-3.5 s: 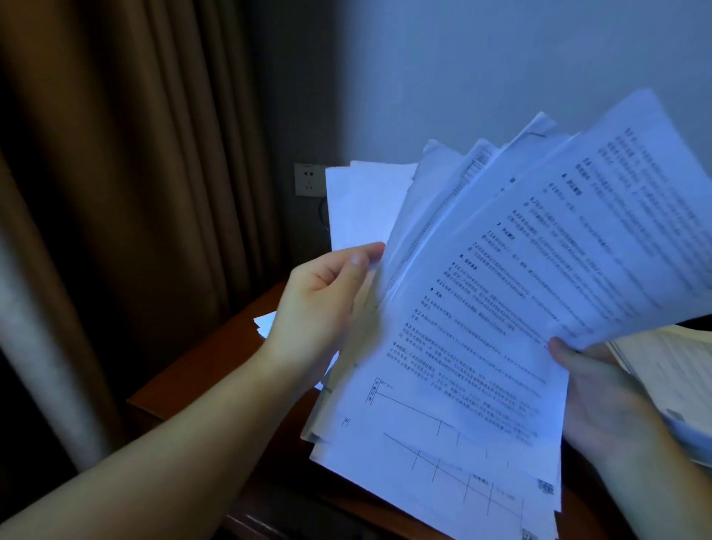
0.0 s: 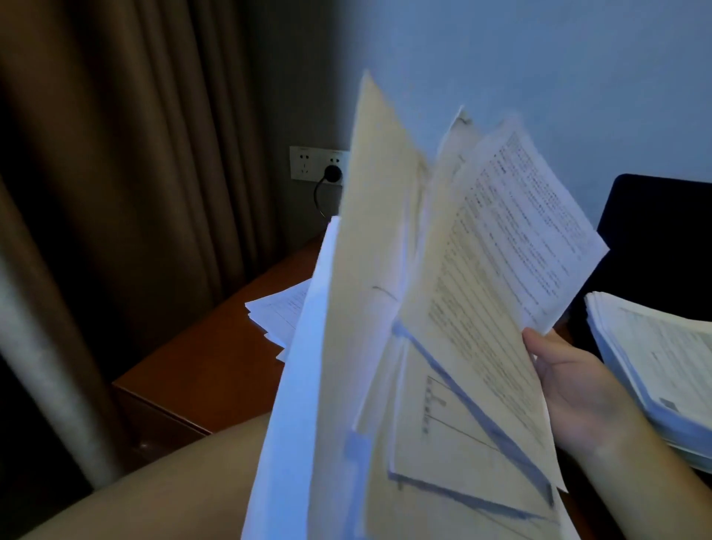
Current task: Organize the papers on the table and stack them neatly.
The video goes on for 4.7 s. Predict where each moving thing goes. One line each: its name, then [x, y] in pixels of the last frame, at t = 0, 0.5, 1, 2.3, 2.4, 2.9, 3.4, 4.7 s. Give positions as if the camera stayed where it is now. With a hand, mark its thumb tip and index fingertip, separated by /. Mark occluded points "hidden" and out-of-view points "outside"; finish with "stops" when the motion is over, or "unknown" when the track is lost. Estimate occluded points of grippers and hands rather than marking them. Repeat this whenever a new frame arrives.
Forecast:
bundle of printed text pages: hidden hidden [474, 334] [480, 285] [492, 251] [528, 190] [509, 316] outside

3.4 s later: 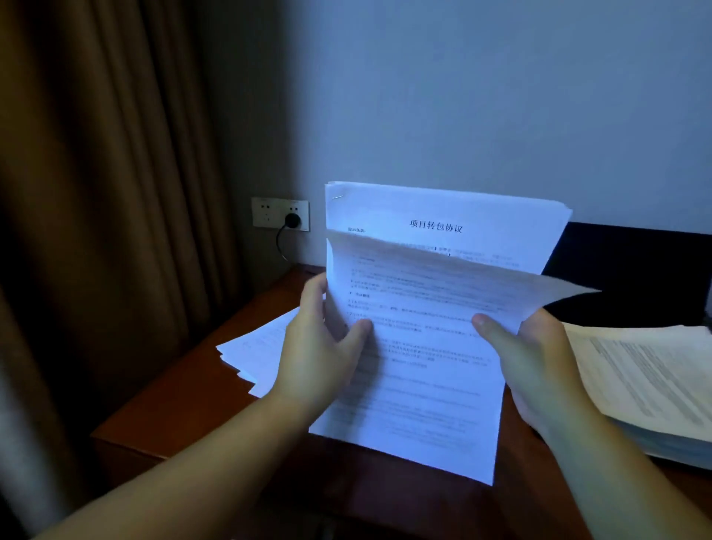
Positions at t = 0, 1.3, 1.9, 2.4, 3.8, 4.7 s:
bundle of printed text pages: [423, 334] [537, 347] [704, 345] [656, 359] [560, 350] [560, 350]
bundle of papers with stamped top page: [258, 351] [258, 351] [258, 351] [258, 351] [258, 351] [318, 358]
left hand: [367, 318]/[343, 275] [445, 343]/[438, 325] [572, 352]/[565, 340] [563, 367]/[557, 357] [310, 346]/[299, 317] [276, 341]/[277, 337]
right hand: [475, 314]/[479, 296] [591, 368]/[575, 358] [672, 374]/[647, 368] [646, 369]/[625, 370] [363, 364]/[376, 320] [362, 411]/[358, 349]

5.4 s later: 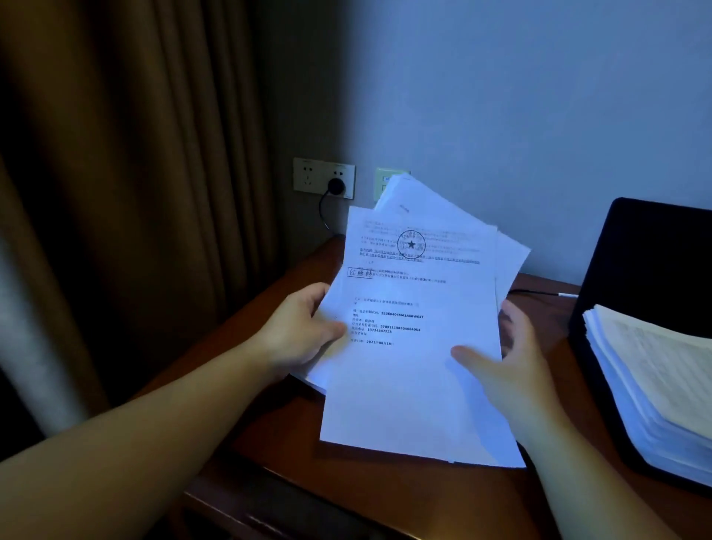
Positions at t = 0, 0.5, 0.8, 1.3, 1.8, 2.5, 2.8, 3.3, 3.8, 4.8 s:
bundle of papers with stamped top page: [412, 328] [439, 314] [444, 311] [411, 349] [427, 343] [427, 334] [433, 329] [430, 332] [416, 348] [430, 347]
left hand: [343, 327]/[350, 303] [353, 309]/[365, 302] [362, 328]/[377, 309] [368, 346]/[377, 324] [372, 335]/[340, 263] [350, 315]/[355, 310] [345, 310]/[350, 307] [330, 299]/[351, 310] [347, 315]/[332, 322] [351, 338]/[366, 309]
right hand: [451, 349]/[489, 303] [503, 335]/[494, 319] [504, 332]/[493, 315] [475, 347]/[462, 339] [488, 346]/[487, 311] [491, 343]/[487, 327] [511, 342]/[511, 330] [497, 346]/[494, 325] [481, 351]/[469, 330] [492, 347]/[485, 324]

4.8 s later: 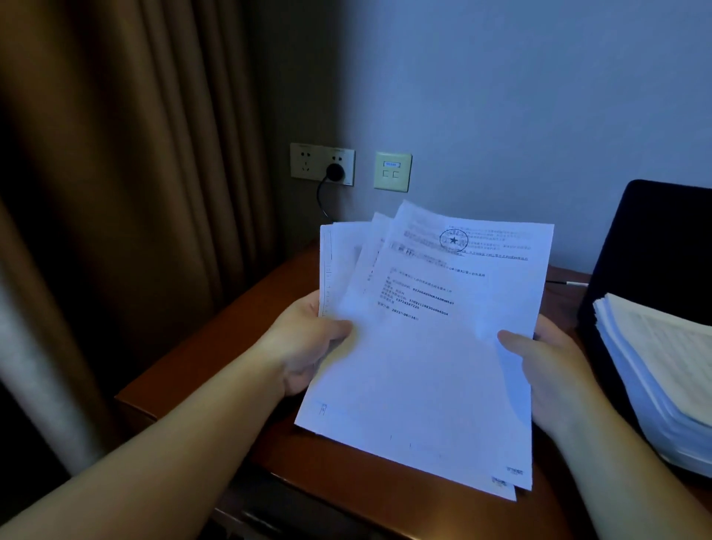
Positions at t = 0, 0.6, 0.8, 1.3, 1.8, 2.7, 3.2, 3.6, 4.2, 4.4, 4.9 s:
bundle of papers with stamped top page: [434, 340] [462, 292] [468, 277] [495, 291] [505, 293] outside outside outside stops
left hand: [350, 330]/[366, 299] [382, 313]/[383, 287] [406, 306]/[409, 276] [427, 323]/[417, 290] [404, 362]/[417, 335] outside [669, 375]/[697, 382] [626, 353]/[608, 379] [357, 306]/[326, 282] [347, 296]/[332, 299] [350, 315]/[336, 306]
right hand: [499, 339]/[491, 315] [525, 319]/[524, 288] [533, 305]/[545, 260] [565, 333]/[565, 298] [565, 365]/[542, 381] outside outside outside/[686, 434] [423, 393]/[425, 371] [433, 397]/[430, 377] [439, 402]/[432, 372]

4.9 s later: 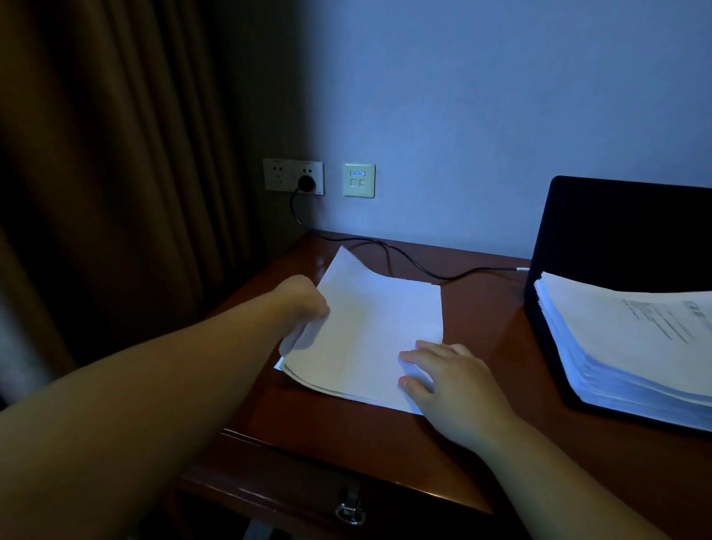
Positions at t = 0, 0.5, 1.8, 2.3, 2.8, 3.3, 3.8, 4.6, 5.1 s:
bundle of papers with blank top page: [367, 332] [395, 308] [426, 327] [427, 299] [429, 319] [431, 261] [472, 263] outside [680, 340]
thick stack of papers: [623, 387] [623, 387] [623, 387] [623, 387] [623, 387] [623, 387] [623, 387] [623, 387] outside
left hand: [324, 307]/[311, 302] [358, 307]/[352, 278] [345, 306]/[341, 288] [378, 296]/[374, 266] [367, 294]/[366, 260] [368, 295]/[335, 252] [381, 316]/[375, 299] [599, 311]/[578, 290] [576, 332]/[548, 296]
right hand: [402, 372]/[396, 349] [453, 320]/[489, 306] [486, 328]/[496, 305] [476, 303]/[488, 268] [465, 294]/[467, 271] [483, 296]/[489, 268] [510, 318]/[501, 337] [709, 335]/[686, 357] outside

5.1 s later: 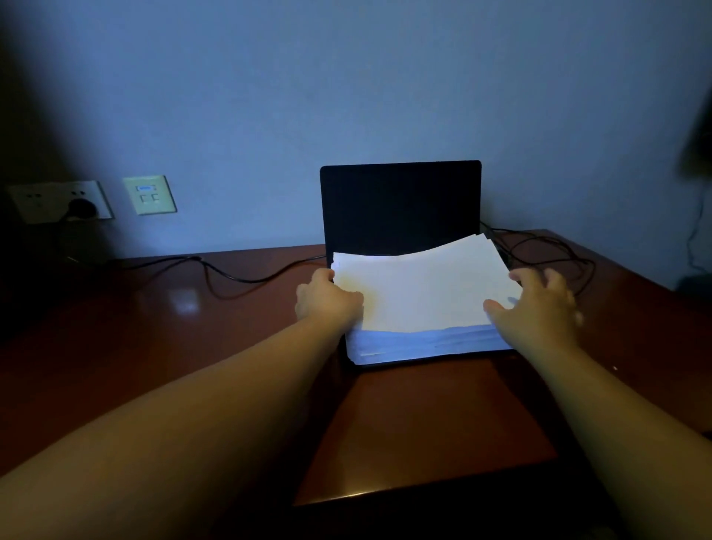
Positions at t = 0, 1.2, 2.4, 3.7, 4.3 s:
bundle of papers with blank top page: [423, 287] [356, 302] [302, 333] [176, 322] [138, 288]
thick stack of papers: [428, 340] [357, 353] [268, 375] [100, 344] [37, 310]
left hand: [352, 303]/[333, 276] [294, 323]/[304, 326] [263, 368]/[256, 346] [70, 304]/[64, 280] [7, 308]/outside
right hand: [487, 303]/[510, 278] [417, 318]/[438, 292] [334, 370]/[340, 347] [233, 314]/[223, 289] [208, 295]/[196, 267]

